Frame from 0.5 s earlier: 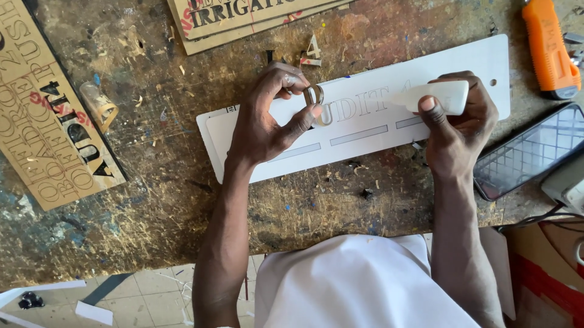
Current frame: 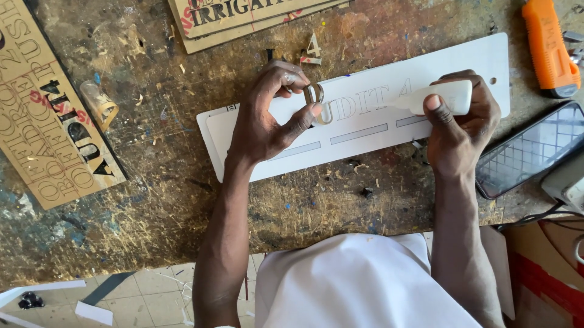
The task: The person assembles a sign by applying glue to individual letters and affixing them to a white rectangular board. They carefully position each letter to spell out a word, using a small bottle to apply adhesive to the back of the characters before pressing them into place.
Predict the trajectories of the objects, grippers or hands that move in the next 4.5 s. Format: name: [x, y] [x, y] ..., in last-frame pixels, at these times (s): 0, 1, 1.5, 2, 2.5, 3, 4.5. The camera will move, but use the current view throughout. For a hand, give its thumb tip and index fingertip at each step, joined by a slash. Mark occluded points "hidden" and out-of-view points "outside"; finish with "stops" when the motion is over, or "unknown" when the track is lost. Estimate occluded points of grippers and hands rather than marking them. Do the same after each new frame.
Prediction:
small white glue bottle: [440, 98] [446, 68] [422, 19] stops
cut-out letter D: [314, 95] [320, 101] [332, 104] [337, 109] [356, 109] [346, 111] [342, 109]
left hand: [316, 110]/[305, 94] [323, 119]/[312, 88] [333, 123]/[318, 94] [340, 133]/[328, 104] [347, 142]/[337, 98] [330, 119]/[332, 97] [314, 107]/[328, 100]
right hand: [431, 96]/[438, 94] [430, 82]/[468, 43] [436, 31]/outside [347, 124]/[340, 92] [361, 120]/[358, 93] [354, 120]/[352, 97] [351, 116]/[347, 97]

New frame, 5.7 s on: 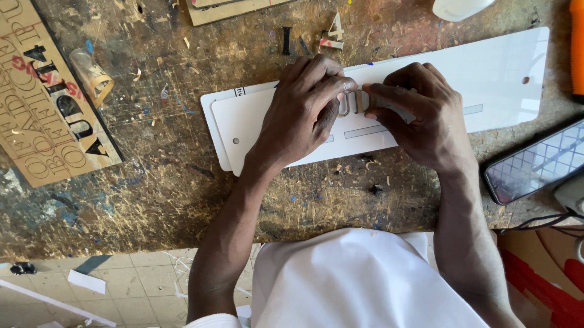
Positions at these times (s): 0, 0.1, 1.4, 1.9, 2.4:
left hand: [335, 95]/[350, 87] [334, 96]/[350, 87] [358, 115]/[353, 88] stops

